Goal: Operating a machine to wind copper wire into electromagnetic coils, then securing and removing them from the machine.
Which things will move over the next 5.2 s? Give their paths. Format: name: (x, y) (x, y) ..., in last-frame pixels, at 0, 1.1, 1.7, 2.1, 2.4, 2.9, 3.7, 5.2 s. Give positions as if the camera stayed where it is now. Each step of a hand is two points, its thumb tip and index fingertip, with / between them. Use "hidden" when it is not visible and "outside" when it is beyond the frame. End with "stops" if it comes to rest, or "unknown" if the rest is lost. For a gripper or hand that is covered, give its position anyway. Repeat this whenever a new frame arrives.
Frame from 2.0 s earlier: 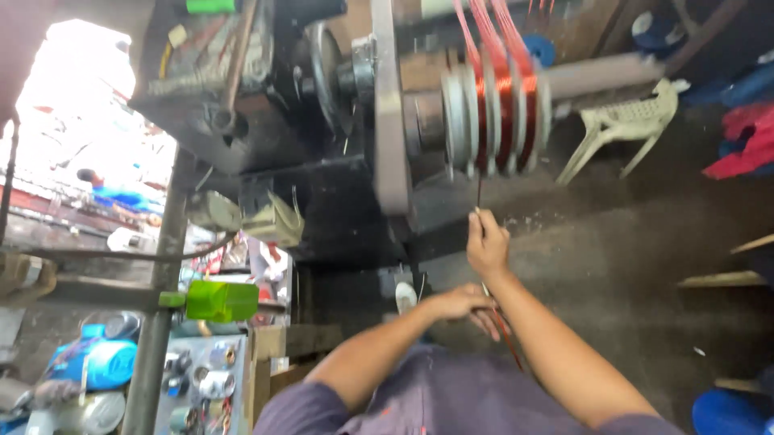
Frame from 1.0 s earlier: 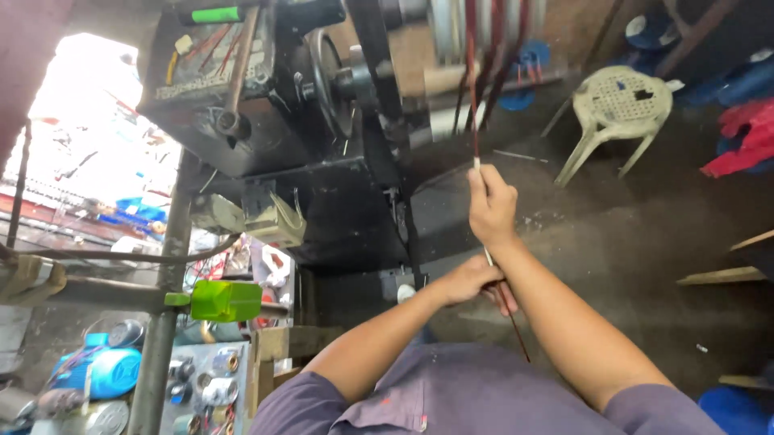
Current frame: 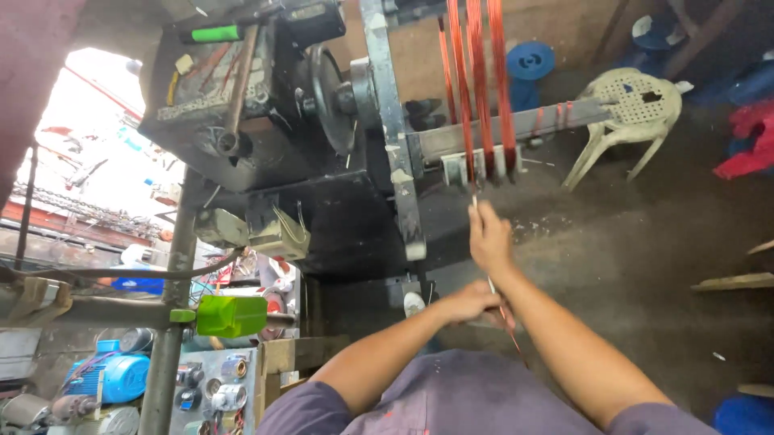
white wire guide tube: (483, 247) (490, 253) (484, 257) (483, 258) (485, 248) (479, 255) (483, 238) (481, 275)
copper feed wire: (473, 188) (481, 181) (474, 201) (474, 210) (475, 179) (470, 197) (472, 173) (467, 198)
left hand: (508, 307)/(514, 320) (512, 311)/(519, 326) (510, 310)/(514, 326) (508, 308)/(509, 326) (513, 302)/(517, 316) (503, 307)/(505, 319) (506, 292)/(506, 303) (464, 149)/(477, 158)
right hand: (475, 213)/(476, 227) (481, 220)/(477, 232) (473, 225)/(479, 240) (474, 227)/(479, 240) (477, 209)/(473, 222) (471, 224)/(474, 236) (473, 205)/(477, 219) (468, 234)/(460, 245)

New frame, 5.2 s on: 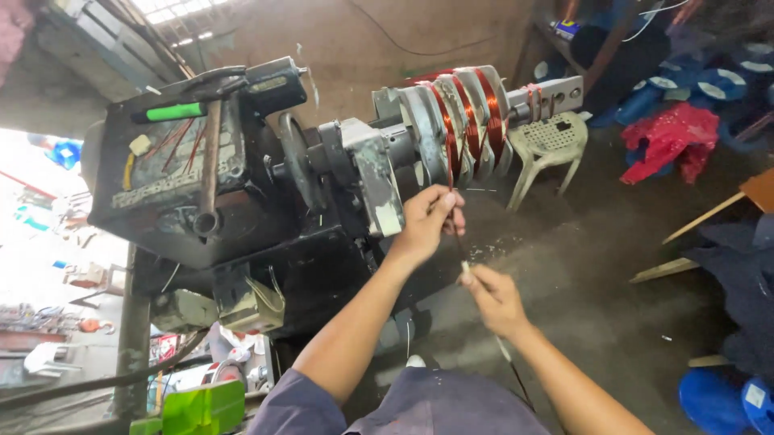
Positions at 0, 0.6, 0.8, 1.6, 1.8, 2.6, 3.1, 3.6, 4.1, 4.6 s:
white wire guide tube: (486, 311) (464, 285) (461, 285) (465, 292) (477, 308) (471, 285) (491, 294) (469, 300) (464, 289) (456, 292)
copper feed wire: (458, 239) (436, 218) (432, 222) (444, 238) (452, 234) (450, 218) (462, 220) (446, 230) (444, 226) (439, 239)
left hand: (450, 195)/(462, 202) (479, 343)/(484, 341) (540, 378)/(548, 399) (499, 343)/(502, 361) (507, 356)/(511, 375) (510, 341)/(517, 342) (518, 353)/(527, 367) (496, 349)/(507, 353) (492, 337)/(494, 344) (484, 334)/(485, 337)
right hand: (465, 273)/(459, 285) (443, 255)/(444, 266) (438, 252)/(441, 265) (446, 256)/(450, 270) (458, 268)/(457, 282) (448, 254)/(450, 270) (460, 257)/(460, 280) (447, 272)/(447, 293) (444, 267)/(445, 285) (440, 272)/(441, 287)

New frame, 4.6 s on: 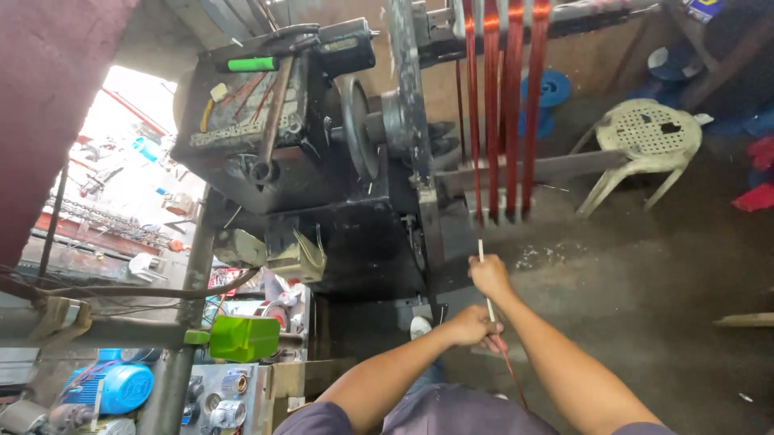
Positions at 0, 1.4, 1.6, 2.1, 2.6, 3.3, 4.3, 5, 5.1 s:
white wire guide tube: (486, 282) (499, 281) (500, 250) (501, 251) (497, 283) (495, 263) (495, 286) (491, 266) (491, 276)
copper feed wire: (479, 225) (491, 216) (491, 185) (492, 188) (489, 231) (486, 201) (487, 234) (482, 208) (481, 227)
left hand: (504, 329)/(505, 333) (524, 335)/(526, 350) (526, 318)/(528, 331) (525, 310)/(522, 325) (521, 330)/(520, 345) (519, 316)/(518, 332) (517, 328)/(515, 343) (518, 318)/(521, 328) (515, 324)/(516, 335)
right hand: (474, 258)/(472, 273) (481, 249)/(477, 267) (478, 231)/(474, 251) (477, 227)/(476, 248) (478, 254)/(474, 273) (475, 238)/(472, 258) (477, 253)/(475, 268) (475, 239)/(473, 256) (474, 248)/(473, 266)

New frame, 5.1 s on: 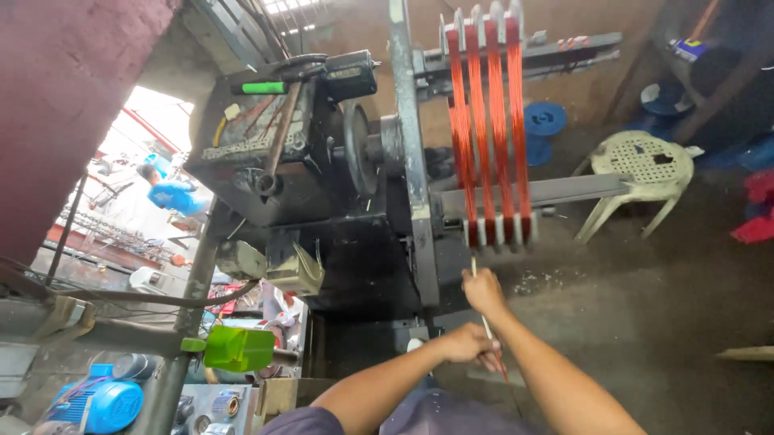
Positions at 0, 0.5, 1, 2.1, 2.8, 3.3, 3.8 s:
copper feed wire: (473, 251) (477, 243) (482, 232) (472, 237) (478, 257) stops
left hand: (504, 348)/(506, 360) (507, 353)/(508, 362) (508, 340)/(511, 351) (496, 339)/(498, 346) (424, 245)/(414, 240) (353, 278)/(358, 281) (274, 279)/(285, 281)
right hand: (465, 272)/(464, 289) (469, 272)/(466, 287) (467, 257)/(465, 275) (473, 258)/(468, 266) (479, 277)/(475, 280) (475, 274)/(469, 278) (471, 269)/(470, 276)

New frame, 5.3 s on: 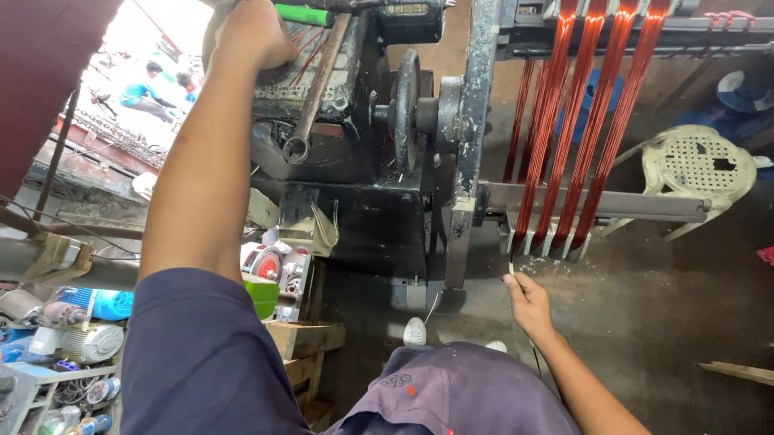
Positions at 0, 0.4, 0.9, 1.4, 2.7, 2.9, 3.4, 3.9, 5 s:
short copper tie wire: hidden (299, 42) (455, 118) (542, 134) (553, 156) (546, 151) (541, 142) (554, 135) (547, 132)
left hand: (297, 55)/(279, 48) (300, 55)/(273, 62) (453, 97)/(466, 94) (544, 121)/(532, 125) (538, 155)/(553, 139) (537, 157)/(552, 136) (534, 161)/(535, 134) (547, 146)/(540, 134) (550, 149)/(551, 134)
right hand: (508, 278)/(502, 285) (508, 280)/(506, 293) (507, 279)/(505, 283) (516, 285)/(507, 289) (567, 156)/(570, 153) (555, 156)/(556, 152) (538, 141)/(546, 151) (572, 138)/(571, 140) (567, 137)/(569, 118)

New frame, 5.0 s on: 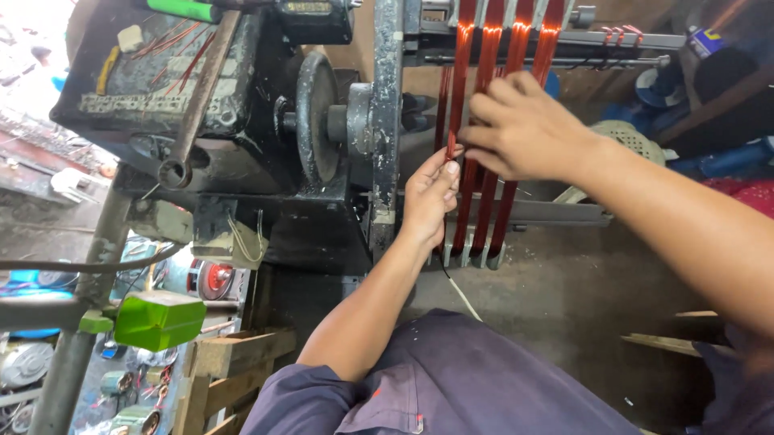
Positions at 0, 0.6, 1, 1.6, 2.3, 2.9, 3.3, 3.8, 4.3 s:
dark-handled wire cutters: hidden hidden hidden hidden hidden hidden hidden outside (525, 243)
left hand: (457, 164)/(460, 147) (455, 162)/(455, 148) (455, 161)/(437, 143) (459, 161)/(448, 131) (458, 162)/(458, 137) (452, 162)/(456, 152) (451, 173)/(455, 178) (442, 221)/(442, 202) (444, 286)/(438, 285)
right hand: (469, 154)/(471, 135) (433, 137)/(447, 126) (426, 125)/(443, 122) (466, 143)/(476, 116) (465, 142)/(456, 139) (437, 139)/(445, 128) (264, 10)/(267, 8) outside (531, 224)/(517, 237)

